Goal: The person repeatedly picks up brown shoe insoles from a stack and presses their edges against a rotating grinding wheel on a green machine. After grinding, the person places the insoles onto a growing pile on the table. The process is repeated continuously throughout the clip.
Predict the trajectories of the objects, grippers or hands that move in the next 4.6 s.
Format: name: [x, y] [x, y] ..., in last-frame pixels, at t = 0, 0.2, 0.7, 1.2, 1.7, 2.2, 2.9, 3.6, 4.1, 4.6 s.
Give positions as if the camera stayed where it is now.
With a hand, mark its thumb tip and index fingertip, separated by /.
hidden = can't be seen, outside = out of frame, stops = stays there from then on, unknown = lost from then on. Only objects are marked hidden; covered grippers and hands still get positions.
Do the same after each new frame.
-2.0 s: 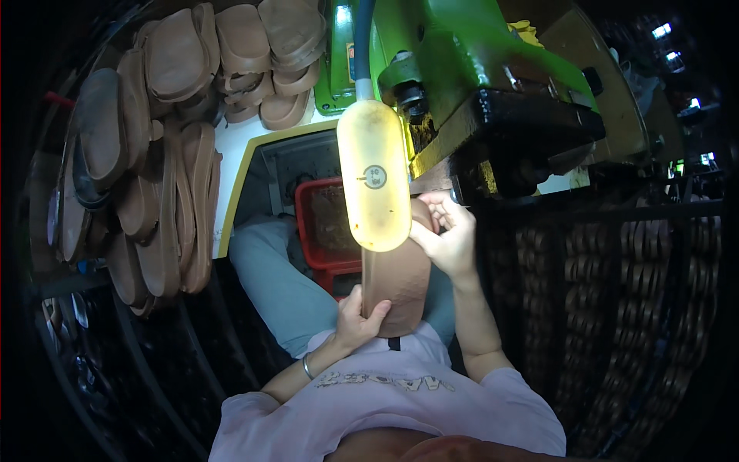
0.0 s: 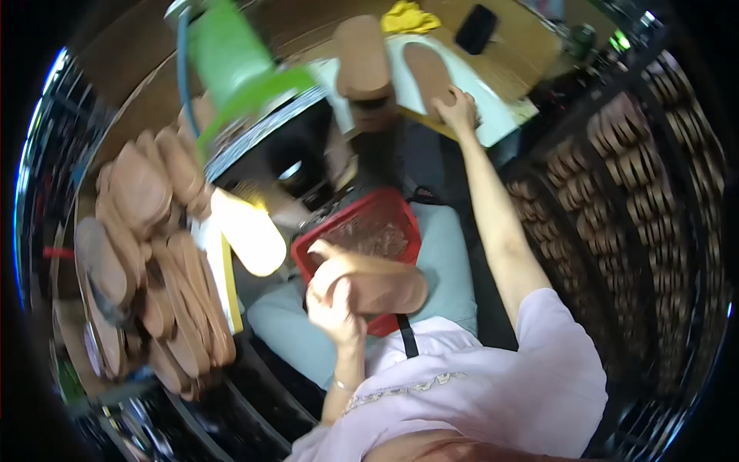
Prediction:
brown shoe insole: [369, 284] [364, 280] [376, 270] [391, 256] [369, 231] [294, 273] [336, 277] [387, 232] [288, 261] [298, 285]
left hand: [338, 286]/[319, 271] [358, 269]/[339, 251] [363, 234]/[357, 220] [349, 256]/[343, 243] [341, 261]/[327, 242] [287, 322]/[276, 299] [355, 251]/[345, 231] [357, 255]/[342, 233] [282, 285]/[270, 265] [284, 339]/[275, 335]
right hand: [438, 104]/[450, 92] [428, 104]/[438, 90] [417, 339]/[406, 320] [476, 286]/[474, 268] [470, 171]/[469, 159] [410, 211]/[408, 189] [382, 251]/[385, 227] [488, 189]/[485, 177] [421, 186]/[413, 166] [345, 245]/[344, 222]

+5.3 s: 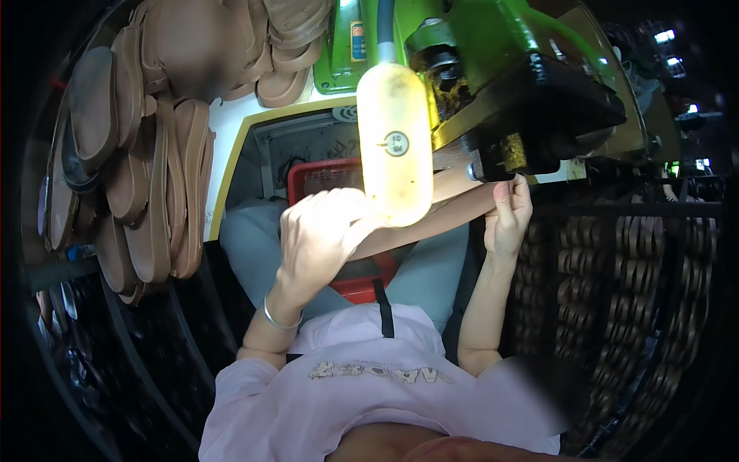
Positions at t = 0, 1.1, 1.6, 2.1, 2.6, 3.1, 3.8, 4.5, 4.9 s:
brown shoe insole: hidden hidden hidden [526, 83] [525, 103] [529, 106] [515, 95] hidden hidden
brown shoe insole: [427, 217] [424, 262] [582, 141] [565, 164] [584, 158] [577, 158] [571, 151] [540, 125] [541, 147]
brown shoe insole: [173, 40] [173, 40] [173, 40] [173, 40] [173, 40] [173, 40] [173, 40] [173, 40] [251, 72]
left hand: [376, 222]/[362, 207] [376, 285]/[363, 273] [391, 228]/[389, 213] [478, 149]/[469, 150] [506, 131]/[496, 125] [512, 125]/[502, 127] [491, 113]/[485, 116] [264, 85]/[249, 86] [293, 144]/[295, 128]
right hand: [502, 185]/[500, 175] [400, 200]/[426, 186] [598, 200]/[599, 190] [589, 203]/[588, 195] [550, 191]/[554, 186] [541, 182]/[548, 185] [531, 169]/[540, 170] [533, 153]/[538, 152] [433, 198]/[434, 174]

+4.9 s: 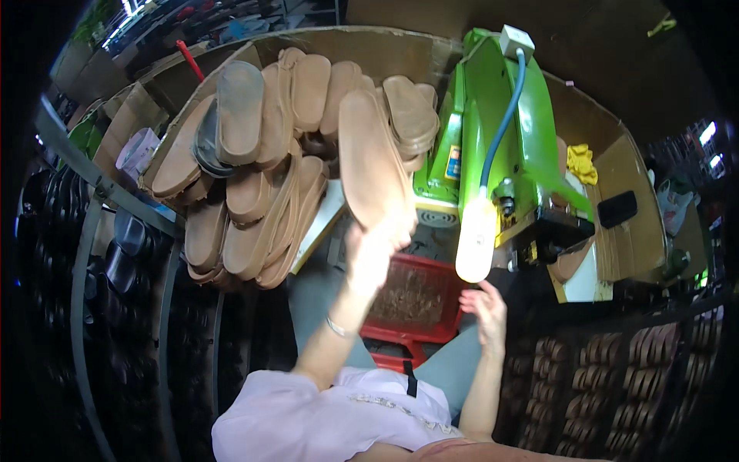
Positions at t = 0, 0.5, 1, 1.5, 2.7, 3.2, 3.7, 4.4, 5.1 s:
brown shoe insole: [374, 162] [442, 330] [456, 328] [484, 327] [417, 302] [454, 318] [478, 323] [432, 296] [496, 304]
left hand: [387, 225]/[390, 214] [440, 309]/[437, 296] [456, 295]/[453, 288] [437, 296]/[441, 282] [332, 311]/[335, 292] [457, 297]/[459, 283] [445, 311]/[442, 292] [369, 286]/[370, 275] [444, 289]/[449, 280]
right hand: [476, 296]/[481, 279] [438, 373]/[440, 354] [427, 398]/[433, 378] [506, 388]/[518, 371] [478, 295]/[488, 274] [471, 305]/[485, 287] [501, 376]/[508, 365] [504, 298]/[510, 281] [568, 292]/[566, 280]

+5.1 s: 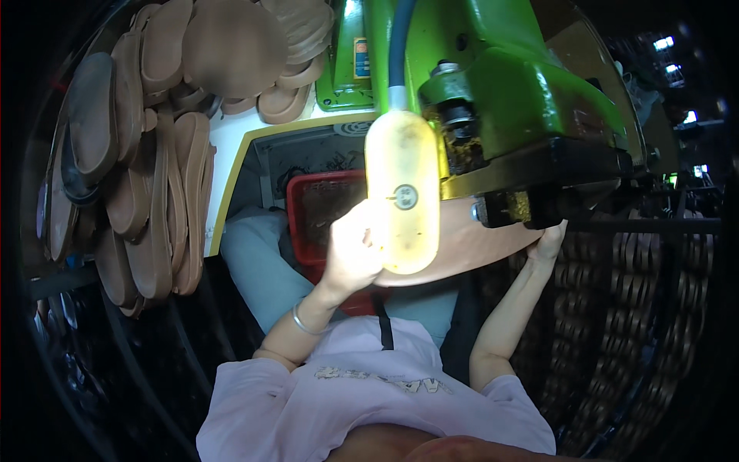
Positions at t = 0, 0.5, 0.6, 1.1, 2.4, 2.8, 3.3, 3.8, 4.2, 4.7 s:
brown shoe insole: [460, 240] [380, 247] [371, 247] [370, 257] [423, 273] [428, 270] [446, 263] [552, 242] [566, 173] [560, 168]
left hand: [387, 230]/[391, 215] [287, 237]/[290, 227] [268, 241]/[271, 232] [327, 264]/[313, 246] [401, 246]/[393, 227] [406, 235]/[401, 218] [348, 243]/[339, 212] [463, 265]/[457, 238] [398, 240]/[393, 229] [274, 43]/[254, 47]
right hand: [544, 202]/[539, 187] [476, 216]/[470, 206] [458, 226]/[453, 212] [423, 231]/[431, 204] [419, 233]/[435, 214] [401, 323]/[401, 303] [480, 264]/[483, 254] [504, 248]/[516, 235] [557, 185]/[564, 189] [562, 193]/[560, 193]

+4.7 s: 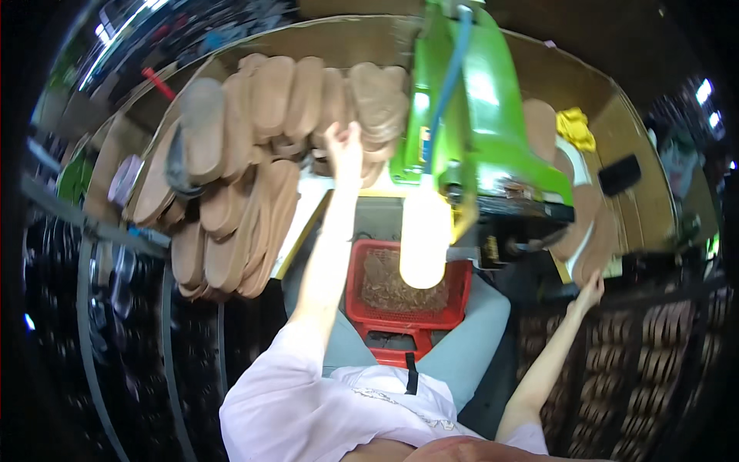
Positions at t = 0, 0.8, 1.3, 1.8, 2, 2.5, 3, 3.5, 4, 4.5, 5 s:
brown shoe insole: [596, 245] [570, 259] stops
brown shoe insole: [376, 102] [370, 146] [420, 317] [439, 334] [441, 334] [483, 324] [460, 300] [403, 307] [432, 322] [447, 322] [472, 328]
left hand: [355, 122]/[339, 122] [365, 200]/[374, 183] [404, 304]/[403, 278] [443, 287]/[447, 278] [427, 288]/[423, 297] [431, 299]/[431, 297] [398, 300]/[400, 278] [335, 326]/[339, 302] [435, 295]/[437, 272] [447, 281]/[447, 278] [432, 306]/[432, 281]
right hand: [598, 269]/[598, 271] [439, 282]/[445, 271] [434, 357]/[436, 340] [408, 392]/[417, 367] [426, 399]/[435, 376] [530, 358]/[543, 341] [541, 288]/[546, 276] [485, 291]/[497, 272] [457, 279]/[469, 260] [412, 379]/[416, 365] [505, 377]/[507, 367]

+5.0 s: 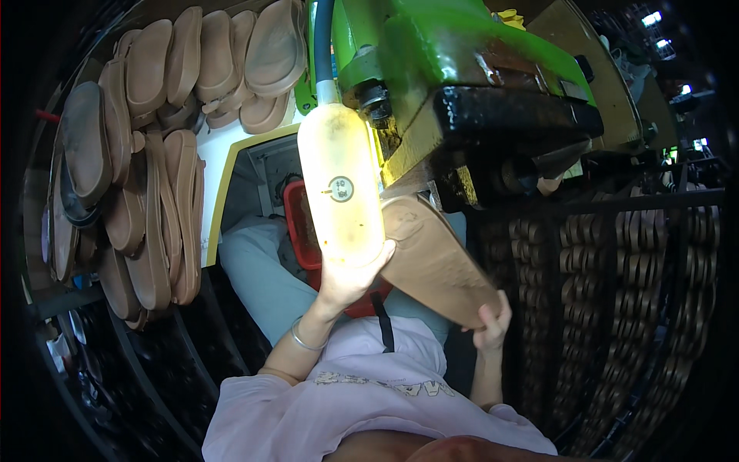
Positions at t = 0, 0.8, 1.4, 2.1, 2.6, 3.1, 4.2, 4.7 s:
brown shoe insole: [436, 261] [403, 238] [469, 219] [457, 225] [374, 242] [334, 256] [353, 274] [357, 272]
left hand: [384, 246]/[377, 217] [348, 249]/[342, 217] [403, 220]/[401, 211] [391, 223]/[391, 213] [284, 233]/[286, 215] [240, 264]/[237, 248] [357, 246]/[352, 218] [359, 237]/[353, 217]
right hand: [484, 306]/[483, 292] [508, 173]/[513, 158] [553, 187]/[553, 174] [550, 193]/[546, 180] [477, 189]/[476, 170] [401, 222]/[402, 195] [391, 226]/[397, 203] [394, 224]/[400, 207]

